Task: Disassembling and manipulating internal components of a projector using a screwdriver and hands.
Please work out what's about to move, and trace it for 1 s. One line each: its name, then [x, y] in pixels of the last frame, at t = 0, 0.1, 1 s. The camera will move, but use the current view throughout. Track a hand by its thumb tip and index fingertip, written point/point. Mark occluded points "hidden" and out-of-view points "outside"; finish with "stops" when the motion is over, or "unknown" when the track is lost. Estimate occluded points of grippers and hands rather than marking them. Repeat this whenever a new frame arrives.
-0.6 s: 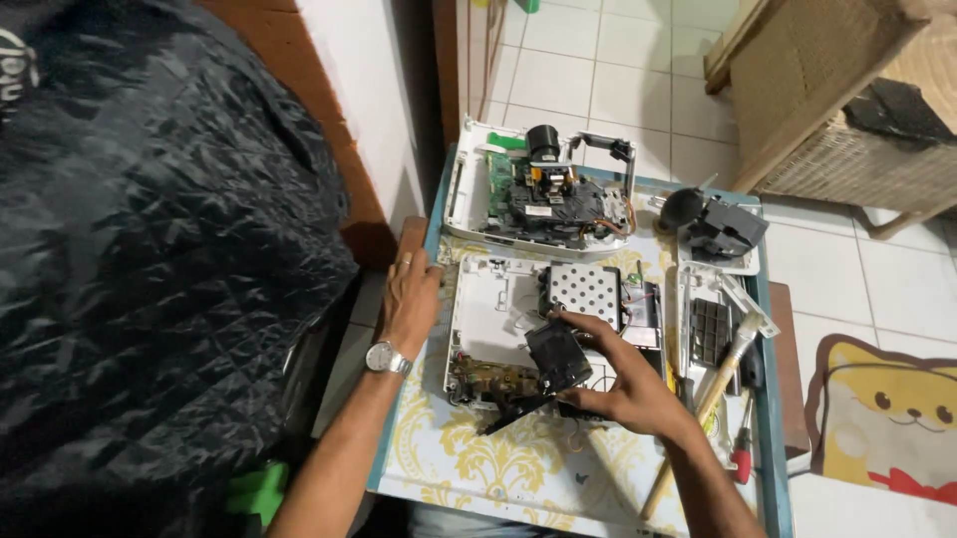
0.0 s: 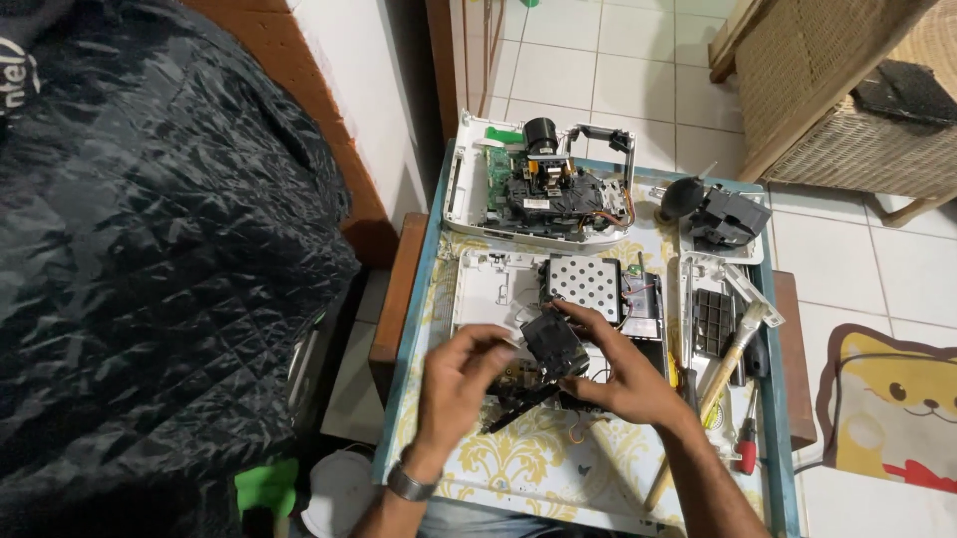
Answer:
left hand: [511, 353]/[514, 337] [528, 361]/[532, 347] [548, 364]/[554, 350]
right hand: [566, 383]/[559, 304] [565, 384]/[558, 308] [569, 367]/[569, 368]

